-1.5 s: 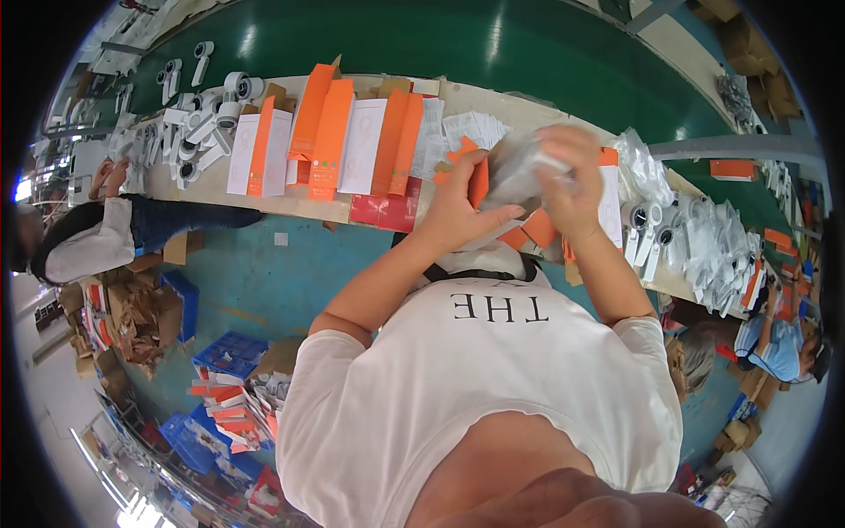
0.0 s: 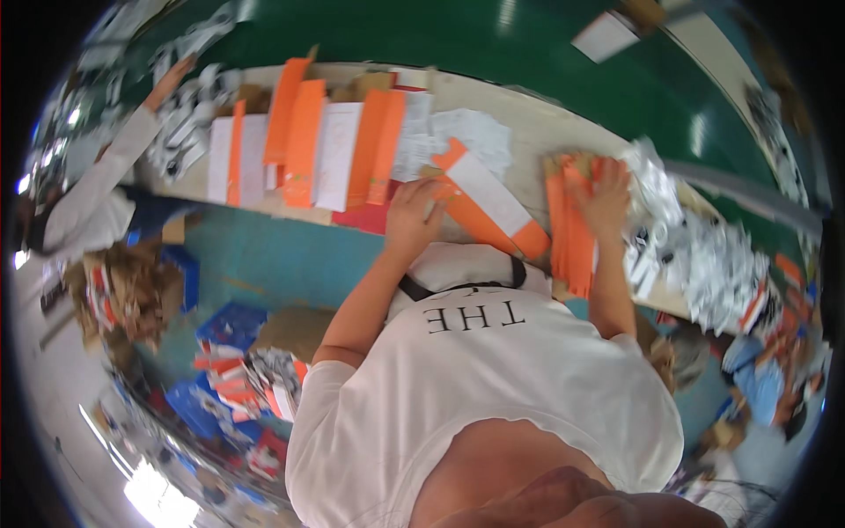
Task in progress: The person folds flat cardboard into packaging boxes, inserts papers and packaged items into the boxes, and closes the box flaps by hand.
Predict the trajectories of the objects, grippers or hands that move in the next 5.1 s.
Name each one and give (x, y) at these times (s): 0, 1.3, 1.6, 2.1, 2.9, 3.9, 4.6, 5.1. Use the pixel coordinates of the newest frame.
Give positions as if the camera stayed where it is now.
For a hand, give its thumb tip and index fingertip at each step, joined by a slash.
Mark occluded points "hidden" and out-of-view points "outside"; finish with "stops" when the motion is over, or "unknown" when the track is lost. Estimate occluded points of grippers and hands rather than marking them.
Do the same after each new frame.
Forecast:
orange and white carton: (581, 224) (519, 233) (515, 230) (524, 217) (504, 243) (386, 261) (437, 194) (493, 215)
white paper leaflet: hidden hidden hidden hidden hidden (460, 118) (489, 190) hidden
left hand: (443, 204)/(441, 187) (515, 198)/(509, 175) (506, 210)/(500, 173) (490, 218)/(526, 176) (502, 228)/(510, 209) (343, 189)/(369, 175) (398, 191)/(418, 188) (434, 180)/(449, 184)
right hand: (573, 177)/(610, 152) (537, 222)/(540, 194) (537, 224)/(540, 200) (529, 241)/(555, 168) (526, 216)/(517, 207) (474, 134)/(469, 120) (524, 188)/(517, 179) (511, 253)/(496, 228)

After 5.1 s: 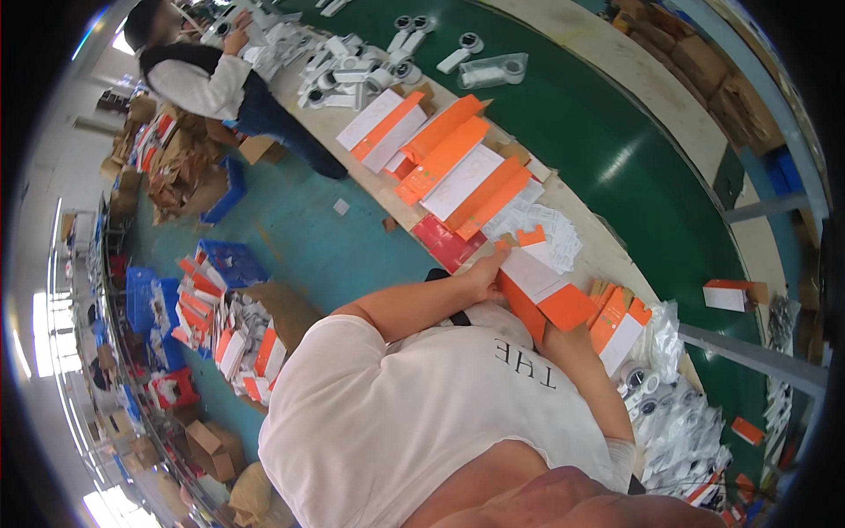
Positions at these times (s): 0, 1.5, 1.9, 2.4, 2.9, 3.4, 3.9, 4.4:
orange and white carton: (541, 290) (473, 146) (563, 223) (577, 285) (565, 289) (573, 256) (589, 288) (695, 202)
white handheld fan in plastic bag: (492, 71) (550, 103) (616, 215) (604, 295) (577, 281) (580, 262) hidden hidden
left hand: (508, 245)/(513, 257) (509, 261)/(493, 227) (537, 302)/(535, 247) (540, 329)/(557, 272) (544, 325)/(547, 278) (544, 314)/(544, 266) (542, 324)/(558, 285) (527, 211)/(524, 177)
right hand: (543, 322)/(543, 297) (573, 102)/(579, 84) (700, 261)/(682, 247) (590, 385)/(595, 350) (590, 273)/(596, 267) (583, 292)/(592, 269) (527, 326)/(554, 295) (692, 226)/(701, 208)

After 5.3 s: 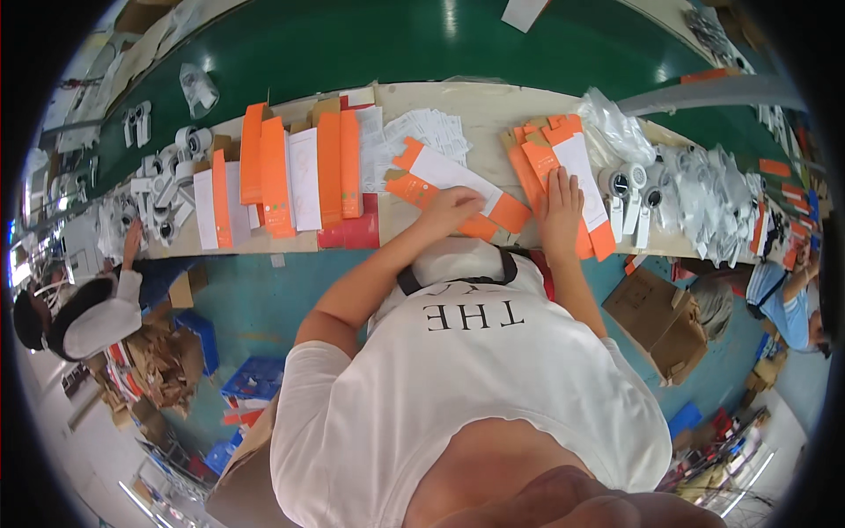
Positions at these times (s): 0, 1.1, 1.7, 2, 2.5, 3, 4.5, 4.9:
orange and white carton: (570, 182) (431, 270) (436, 249) (444, 254) (475, 223) (462, 205) (439, 177) (459, 196)
flat orange and white carton blank: (456, 187) (450, 148) stops
left hand: (478, 202)/(477, 198) (446, 175)/(443, 136) (453, 181)/(457, 164) (463, 184)/(465, 170) (475, 196)/(473, 177) (491, 212)/(484, 171) (389, 165)/(410, 165) (429, 163)/(418, 162)
right hand: (542, 197)/(560, 170) (478, 172)/(482, 116) (482, 172)/(459, 148) (489, 182)/(469, 173) (488, 192)/(478, 177) (484, 175)/(465, 143) (476, 175)/(462, 165) (495, 194)/(495, 174)

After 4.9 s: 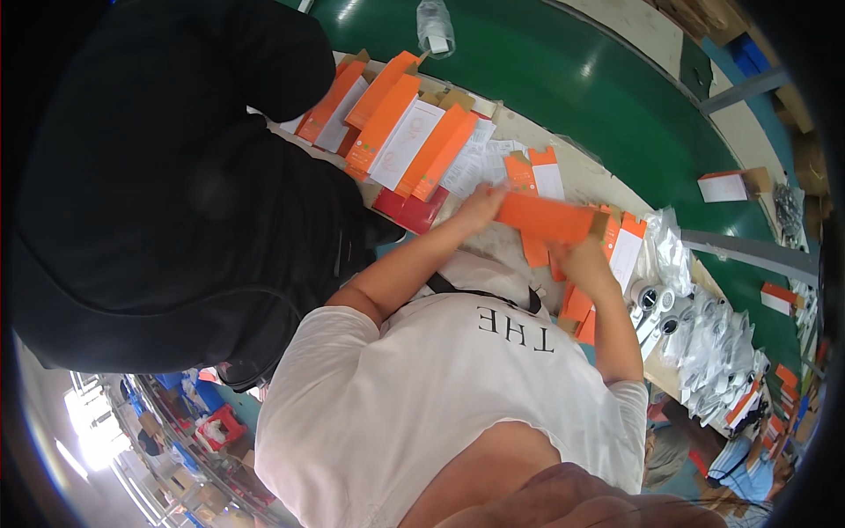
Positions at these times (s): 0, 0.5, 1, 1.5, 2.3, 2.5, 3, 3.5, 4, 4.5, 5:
orange and white carton: (549, 218) (527, 169) (446, 125) (408, 93) (504, 172) (488, 161) (531, 171) (633, 77) (662, 89) (680, 116) (680, 116)
white handheld fan in plastic bag: (434, 28) (434, 28) (434, 28) (466, 36) (540, 182) (513, 204) hidden hidden hidden hidden hidden
orange and white carton: (621, 257) (621, 257) (621, 257) (621, 257) (621, 257) (621, 257) (621, 257) (621, 257) (621, 257) (627, 250) (593, 223)
left hand: (515, 192)/(504, 187) (526, 218)/(527, 167) (518, 267)/(522, 228) (498, 232)/(489, 205) (540, 248)/(532, 188) (539, 233)/(526, 178) (535, 260)/(542, 205) (593, 202)/(583, 138) (531, 199)/(530, 180) (577, 256)/(573, 253) (558, 203)/(559, 189)
right hand: (554, 246)/(562, 232) (539, 206)/(534, 197) (543, 58)/(525, 39) (496, 52)/(495, 24) (576, 179)/(579, 173) (536, 228)/(539, 213) (517, 271)/(533, 237) (573, 204)/(591, 167) (650, 128)/(673, 118) (574, 284)/(590, 259) (577, 237)/(579, 220)

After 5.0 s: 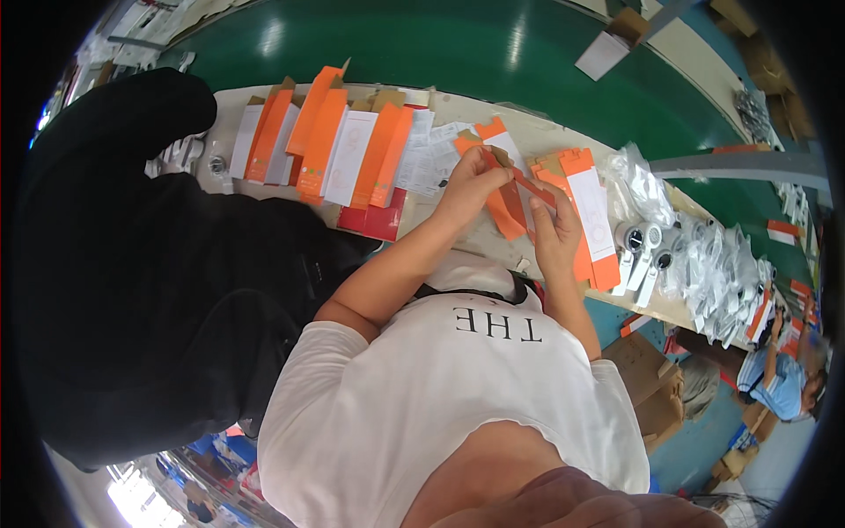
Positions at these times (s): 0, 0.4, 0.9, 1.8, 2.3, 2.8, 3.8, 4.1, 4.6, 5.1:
orange and white carton: (522, 195) (485, 183) (490, 192) (508, 206) (509, 207) (446, 198) (414, 223) (418, 202) (471, 196) (415, 158)
white paper leaflet: hidden hidden hidden hidden hidden hidden (459, 150) (454, 187) hidden hidden
left hand: (508, 173)/(505, 158) (496, 189)/(492, 161) (489, 175)/(498, 158) (502, 193)/(504, 182) (509, 207)/(506, 178) (442, 193)/(416, 156) (381, 214)/(406, 208) (380, 206)/(404, 202) (423, 189)/(444, 199) (387, 201)/(365, 161)
right hand: (537, 201)/(535, 183) (514, 210)/(507, 187) (497, 212)/(503, 174) (524, 188)/(513, 157) (518, 206)/(504, 182) (478, 145)/(471, 133) (465, 153)/(459, 135) (494, 178)/(480, 164) (496, 221)/(489, 204) (460, 157)/(467, 120)

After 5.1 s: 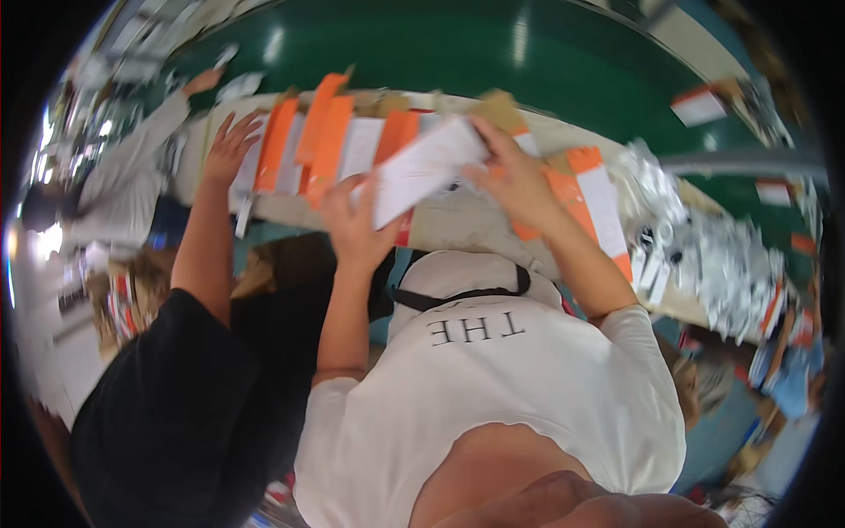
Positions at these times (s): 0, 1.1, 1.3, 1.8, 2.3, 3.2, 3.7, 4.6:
orange and white carton: (425, 165) (303, 141) stops
orange and white carton: (594, 211) (586, 243) (591, 225) (559, 226) (531, 252) (558, 257) (427, 251) (428, 241)
left hand: (398, 209)/(374, 170) (582, 210)/(578, 192) (572, 201)/(568, 185) (543, 202)/(541, 175) (527, 220)/(534, 201) (559, 278)/(560, 224) (399, 215)/(419, 212) (401, 228)/(418, 219)
right hand: (470, 164)/(475, 125) (598, 232)/(600, 212) (592, 238)/(597, 212) (572, 215)/(594, 176) (551, 231)/(545, 198) (565, 223)/(553, 192) (471, 160)/(467, 141) (483, 207)/(475, 201)

